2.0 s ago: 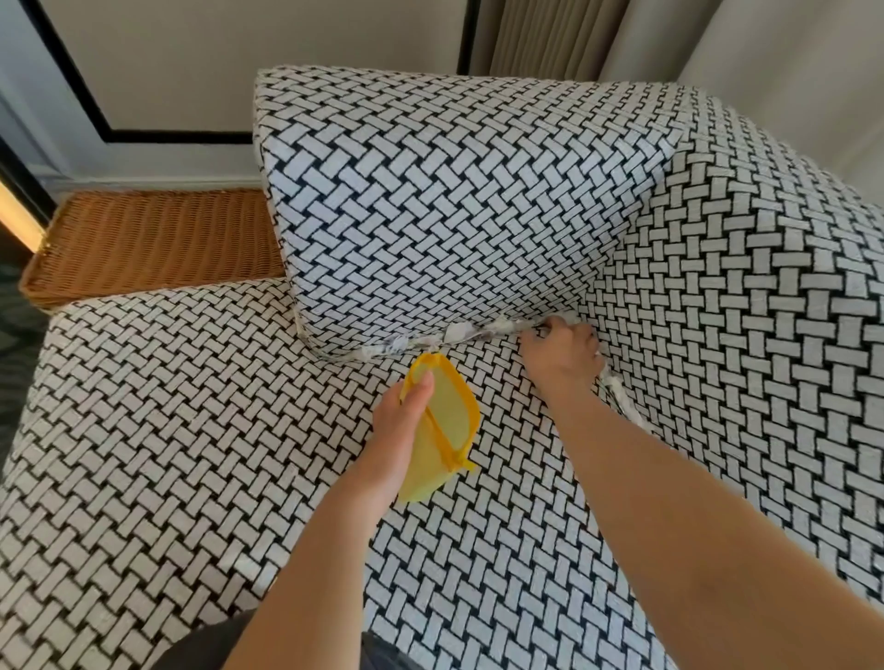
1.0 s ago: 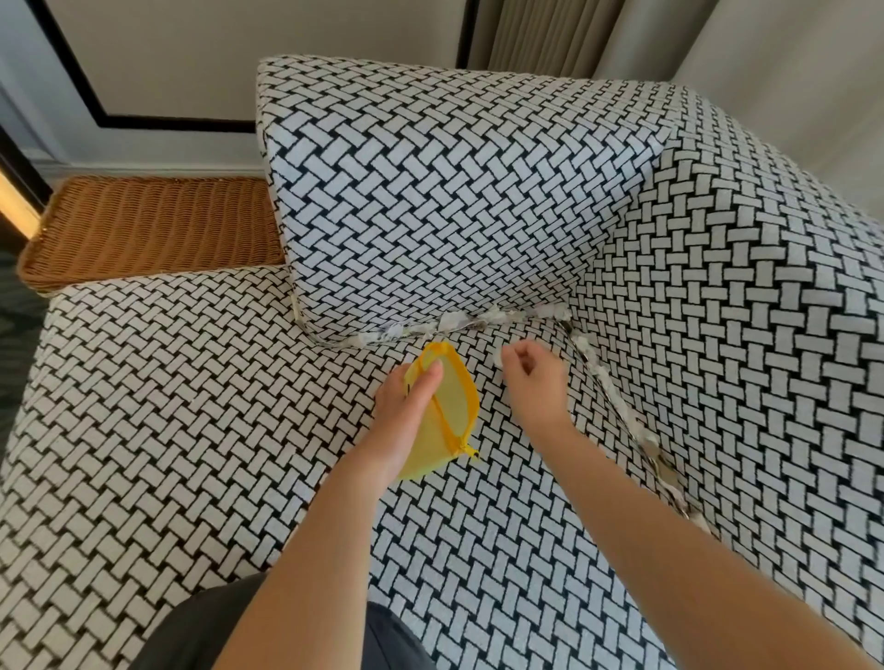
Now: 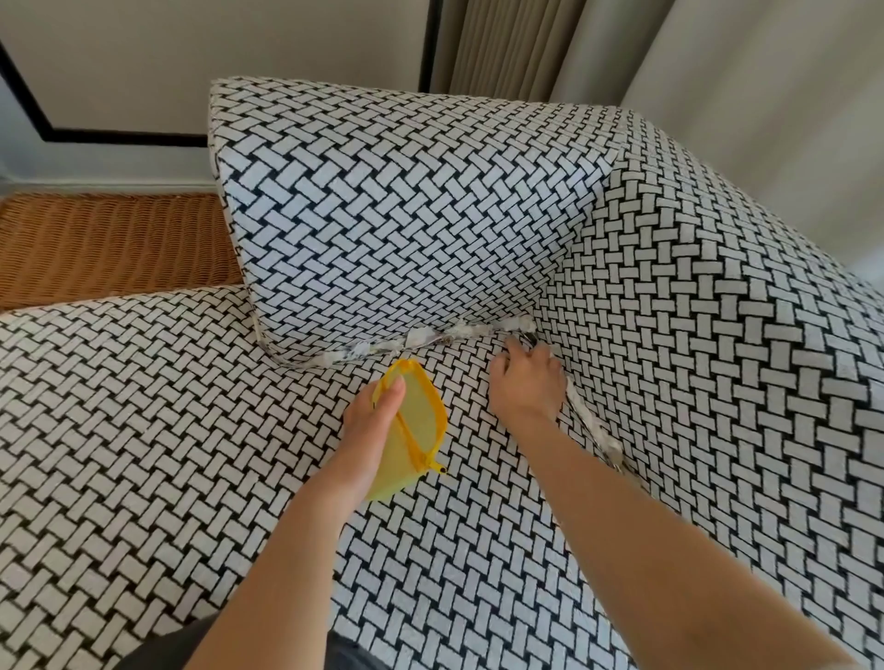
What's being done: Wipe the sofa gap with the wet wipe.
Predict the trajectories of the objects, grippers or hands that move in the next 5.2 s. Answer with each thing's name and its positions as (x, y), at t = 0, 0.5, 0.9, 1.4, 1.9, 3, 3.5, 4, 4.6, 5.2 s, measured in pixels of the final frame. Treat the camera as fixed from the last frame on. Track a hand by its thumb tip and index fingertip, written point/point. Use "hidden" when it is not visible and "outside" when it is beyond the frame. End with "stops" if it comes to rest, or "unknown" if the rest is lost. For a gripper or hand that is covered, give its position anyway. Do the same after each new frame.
silver coin: hidden hidden hidden hidden hidden (482, 328) (430, 375) hidden hidden hidden
left hand: (403, 367)/(388, 374) (404, 375)/(400, 374) (396, 378)/(394, 368) (397, 378)/(397, 370) (398, 378)/(401, 371) (402, 380)/(405, 375) (401, 371)/(409, 376) (397, 375)/(399, 377) (398, 371)/(391, 367) (400, 382)/(393, 369)
right hand: (505, 354)/(515, 333) (506, 334)/(526, 331) (502, 329)/(521, 329) (497, 328)/(514, 330) (494, 330)/(501, 326) (492, 326)/(487, 325) (431, 365)/(434, 385) (502, 390)/(518, 369) (527, 338)/(533, 347) (538, 328)/(537, 334)

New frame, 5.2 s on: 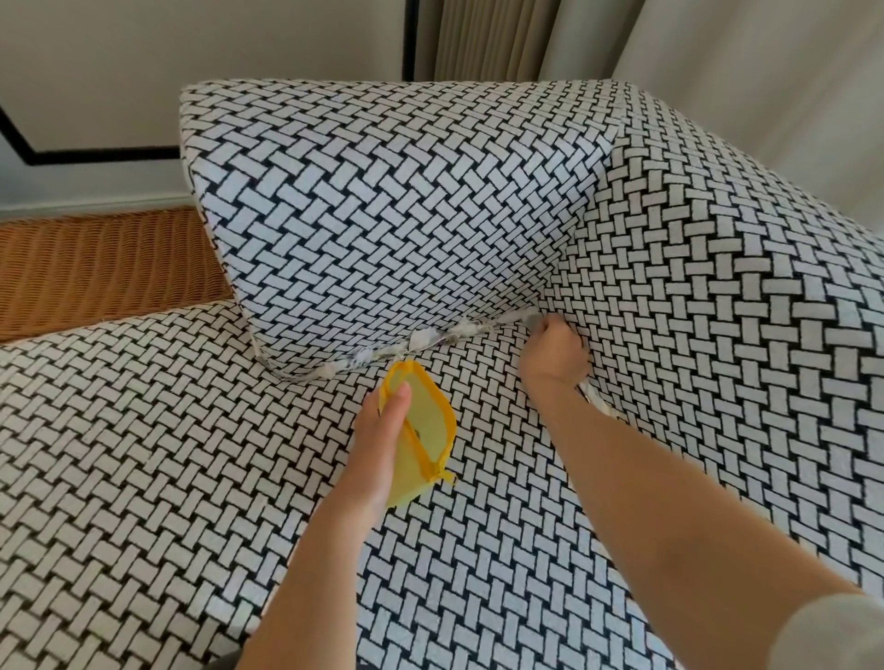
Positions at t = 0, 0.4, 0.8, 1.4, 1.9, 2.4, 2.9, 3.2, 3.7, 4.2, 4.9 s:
silver coin: (536, 323) (509, 352) (450, 398) hidden hidden hidden hidden hidden hidden hidden hidden
silver coin: hidden hidden hidden hidden hidden hidden hidden (556, 346) (460, 393) hidden hidden
left hand: (405, 392)/(398, 375) (410, 384)/(402, 373) (415, 374)/(414, 378) (410, 386)/(399, 374) (409, 385)/(407, 374) (411, 388)/(393, 373) (409, 389)/(401, 372) (411, 389)/(399, 375) (412, 379)/(407, 372) (405, 386)/(402, 375) (410, 388)/(398, 375)
right hand: (544, 320)/(544, 326) (518, 351)/(508, 363) (458, 391)/(450, 416) (541, 390)/(548, 372) (551, 356)/(549, 350) (554, 357)/(543, 330) (552, 355)/(542, 340) (557, 355)/(555, 357) (461, 384)/(451, 395) (532, 386)/(548, 367) (566, 367)/(567, 372)

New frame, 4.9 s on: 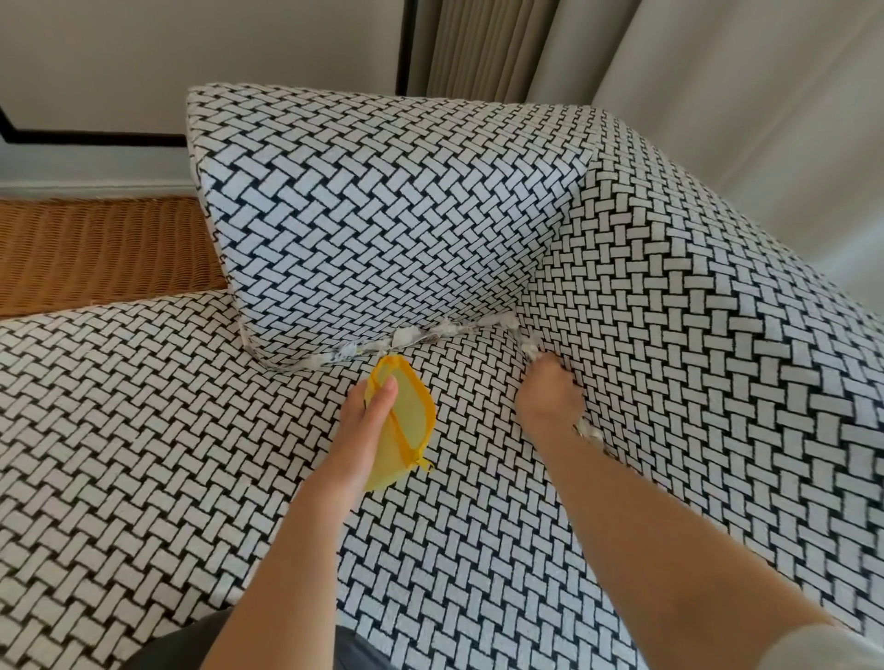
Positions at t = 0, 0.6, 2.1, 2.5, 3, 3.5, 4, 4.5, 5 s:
yellow zippered pouch: (399, 423) (461, 485) (468, 547) (465, 528) stops
left hand: (392, 379)/(381, 369) (470, 439)/(448, 426) (457, 487)/(453, 482) (448, 485)/(438, 465) (449, 485)/(437, 459) (453, 485)/(429, 457) stops
right hand: (538, 369)/(539, 373) (533, 361)/(534, 366) (568, 484)/(547, 474) (548, 414)/(559, 407) (553, 408)/(552, 404) (555, 408)/(552, 405) (562, 395)/(558, 400) (561, 394)/(567, 374) (551, 381)/(548, 375)

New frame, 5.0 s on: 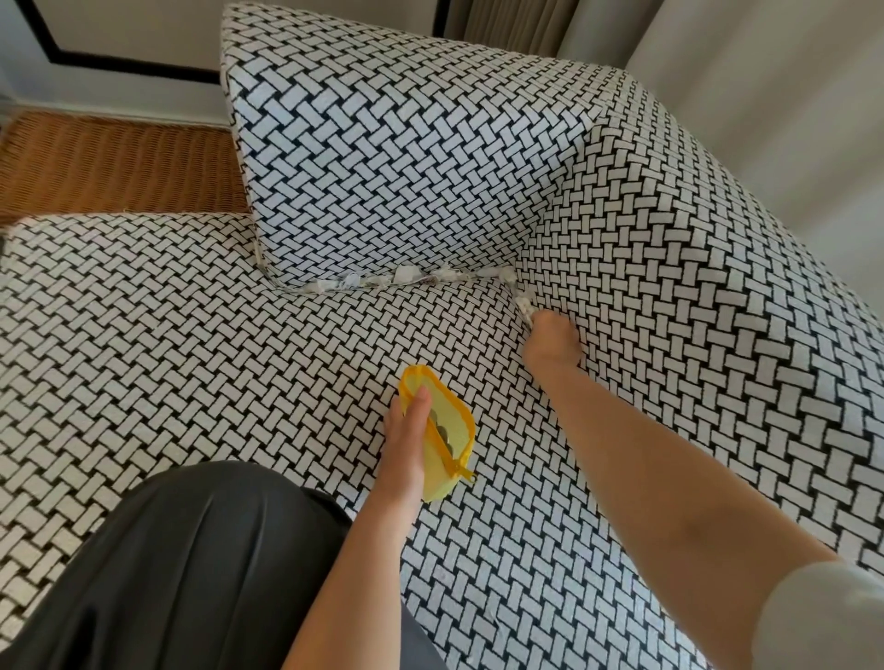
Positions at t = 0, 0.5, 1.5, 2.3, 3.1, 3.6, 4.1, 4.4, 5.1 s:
yellow zippered pouch: (441, 434) (431, 434) (450, 455) (453, 452) (457, 470) (457, 464) stops
left hand: (430, 387)/(414, 381) (420, 387)/(446, 383) (445, 410)/(420, 400) (441, 414)/(419, 396) (447, 431)/(415, 410) (448, 428)/(417, 407) (458, 420)/(426, 407) stops
right hand: (538, 333)/(537, 327) (443, 388)/(447, 384) (535, 379)/(544, 371) (553, 347)/(556, 355) (562, 418)/(563, 399) (573, 400)/(578, 400) (576, 398)/(580, 401) (564, 386)/(565, 391) (489, 425)/(482, 430)

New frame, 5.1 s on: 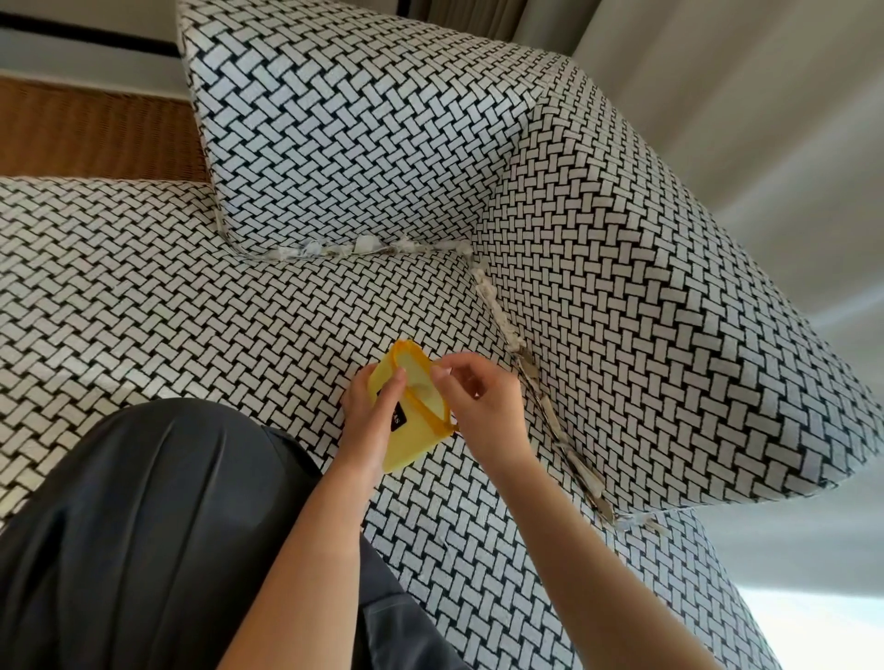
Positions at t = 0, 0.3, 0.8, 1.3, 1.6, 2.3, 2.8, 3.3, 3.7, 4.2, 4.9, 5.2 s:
yellow zippered pouch: (412, 406) (411, 407) (411, 404) (412, 406) (413, 405) (416, 414) (419, 417) (418, 415) (418, 416) (420, 416) (438, 440) (438, 441)
left hand: (406, 364)/(388, 361) (407, 362)/(384, 360) (404, 363)/(384, 358) (407, 366)/(387, 360) (409, 363)/(387, 359) (412, 374)/(398, 364) (419, 375)/(401, 365) (414, 377)/(402, 365) (421, 372)/(399, 366) (416, 377)/(403, 365) (444, 404)/(428, 389) (441, 401)/(435, 393)
right hand: (435, 368)/(430, 372) (496, 355)/(499, 341) (509, 343)/(516, 341) (510, 354)/(508, 341) (510, 344)/(506, 340) (454, 377)/(438, 393) (511, 399)/(517, 367) (524, 400)/(521, 377) (534, 401)/(528, 392) (538, 396)/(533, 386) (483, 406)/(464, 408) (540, 441)/(549, 417)

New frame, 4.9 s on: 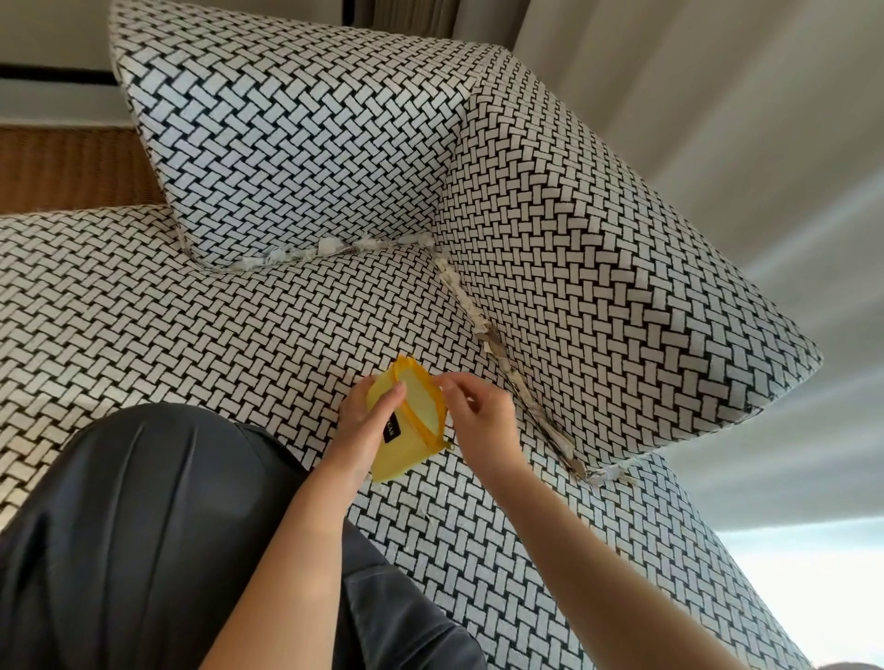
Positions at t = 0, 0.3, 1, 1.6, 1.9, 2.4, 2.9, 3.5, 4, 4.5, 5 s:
yellow zippered pouch: (407, 419) (406, 418) (406, 417) (405, 417) (404, 417) (405, 413) (405, 414) (402, 410) (404, 411) (412, 428) (421, 468)
left hand: (406, 382)/(396, 373) (403, 380)/(401, 375) (401, 380)/(396, 371) (400, 379)/(396, 375) (399, 379)/(391, 371) (399, 377)/(392, 370) (403, 377)/(394, 370) (401, 373)/(399, 368) (399, 374)/(390, 366) (414, 388)/(404, 382) (412, 425)/(385, 412)
right hand: (446, 382)/(428, 386) (511, 412)/(518, 389) (509, 392)/(508, 377) (511, 379)/(513, 387) (516, 376)/(516, 386) (506, 373)/(507, 380) (511, 366)/(513, 371) (422, 372)/(422, 399) (519, 413)/(524, 395) (513, 402)/(514, 378) (502, 409)/(500, 436)

